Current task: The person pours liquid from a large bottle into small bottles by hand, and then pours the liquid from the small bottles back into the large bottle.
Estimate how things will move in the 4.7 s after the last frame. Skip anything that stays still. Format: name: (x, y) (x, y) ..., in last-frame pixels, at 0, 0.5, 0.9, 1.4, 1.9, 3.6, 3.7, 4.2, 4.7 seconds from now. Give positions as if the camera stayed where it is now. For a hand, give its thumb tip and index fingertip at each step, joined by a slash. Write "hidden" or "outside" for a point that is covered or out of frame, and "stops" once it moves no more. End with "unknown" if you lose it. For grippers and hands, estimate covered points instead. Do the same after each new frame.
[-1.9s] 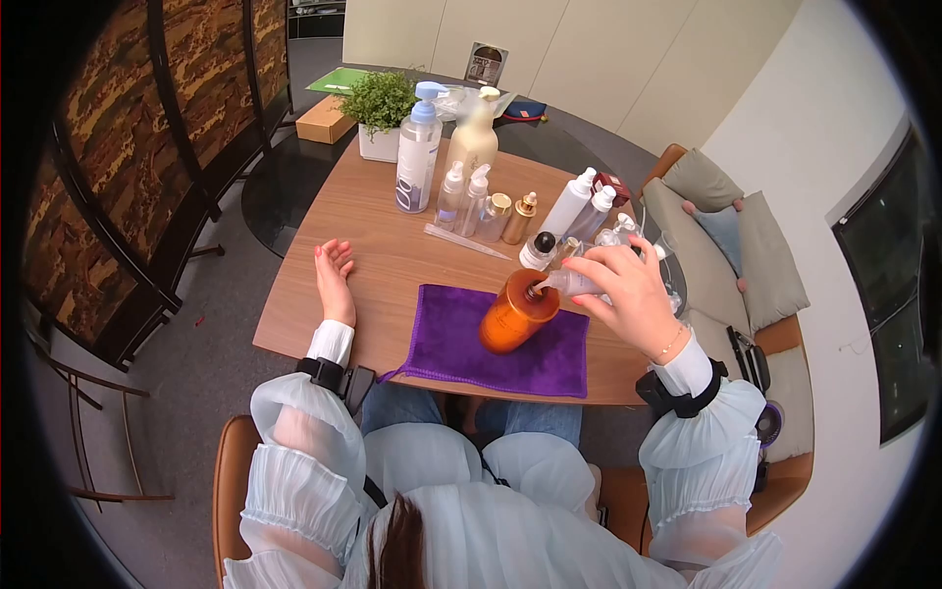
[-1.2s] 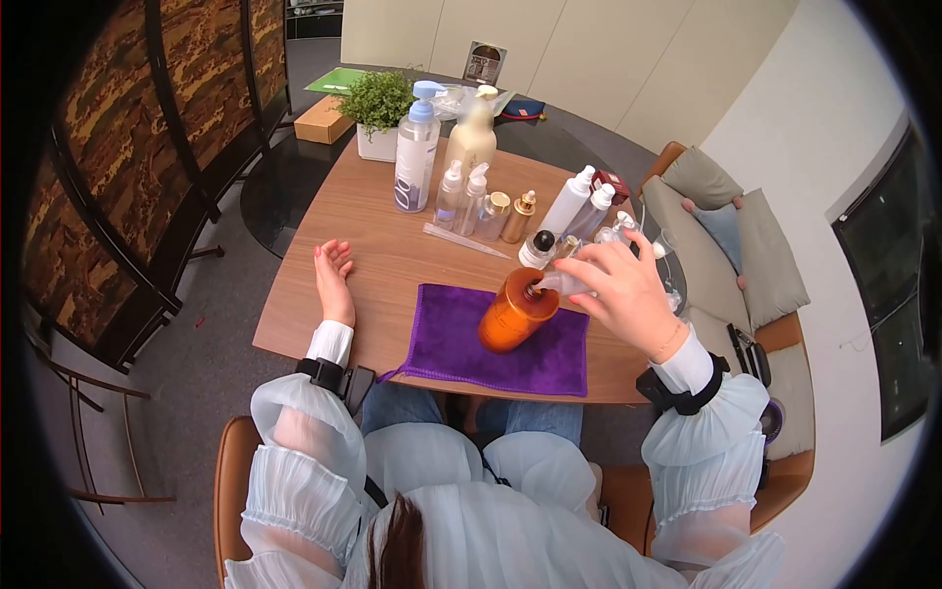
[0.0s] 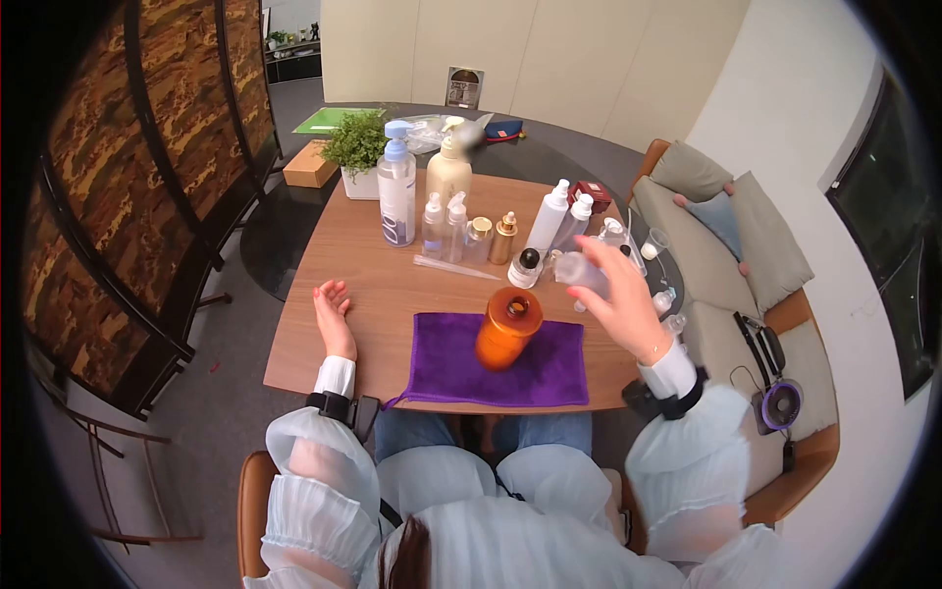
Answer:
small frosted clear bottle: (578, 271) (542, 288) (525, 281) stops
small slim clear bottle: hidden (670, 358) (670, 358) (667, 361) (634, 323) (557, 287) (557, 287) (555, 287) (548, 289)
right hand: (572, 300)/(570, 260) (533, 301)/(543, 274) (540, 318)/(565, 279) (657, 365)/(685, 354) (619, 338)/(638, 311) (584, 297)/(575, 274) (584, 297)/(575, 273) (584, 294)/(573, 274) (576, 296)/(565, 277)

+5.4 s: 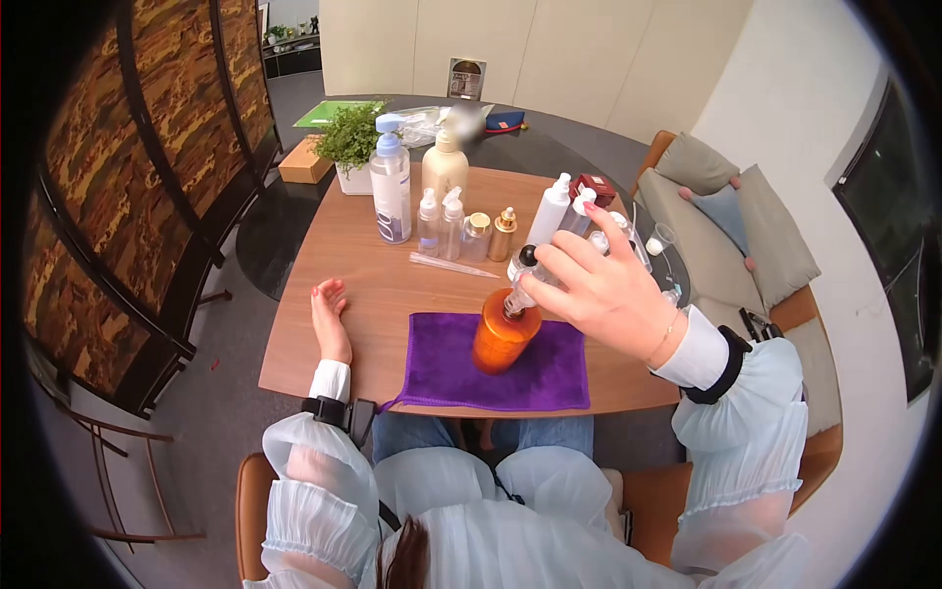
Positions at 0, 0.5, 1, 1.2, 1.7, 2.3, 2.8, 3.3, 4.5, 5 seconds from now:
small slim clear bottle: (523, 296) (566, 271) (546, 294) stops
small clear plastic bottle: (679, 327) (679, 327) (679, 327) (679, 327) (669, 333) (646, 308) (567, 307) (555, 301) hidden (554, 300)
right hand: (554, 289)/(550, 284) (583, 291)/(582, 263) (536, 306)/(548, 285) (563, 321)/(592, 282) (654, 342)/(684, 325) (626, 334)/(650, 303) (580, 327)/(577, 293) (582, 321)/(570, 287) unknown

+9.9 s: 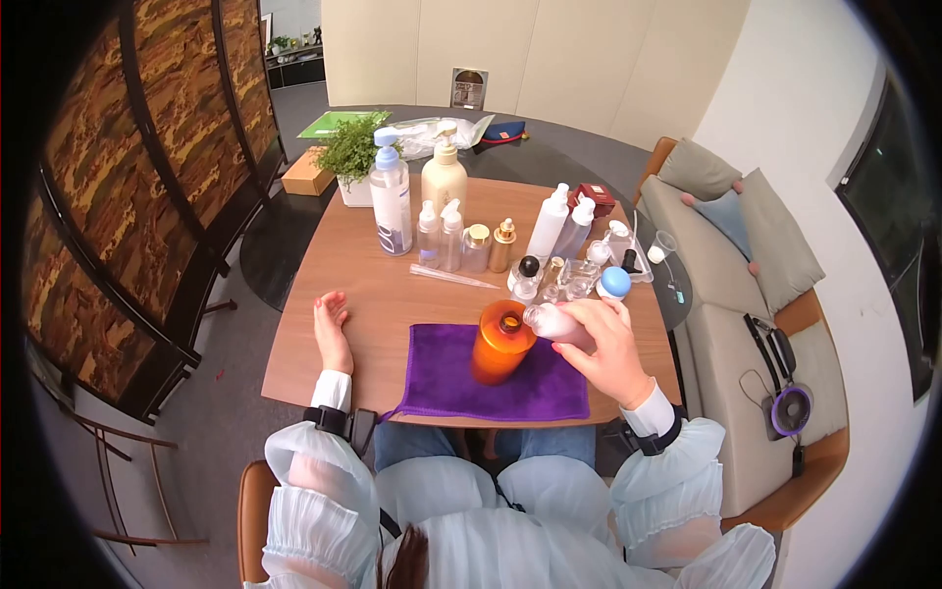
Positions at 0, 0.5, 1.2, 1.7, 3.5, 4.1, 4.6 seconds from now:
small frosted pinkish bottle: (561, 325) (551, 318) (551, 318) (551, 319) (545, 316) (525, 310) (528, 308)
right hand: (558, 348)/(563, 307) (564, 341)/(557, 306) (566, 340)/(557, 305) (567, 340)/(557, 306) (569, 332)/(553, 305) (553, 308)/(539, 295) (557, 310)/(542, 295)

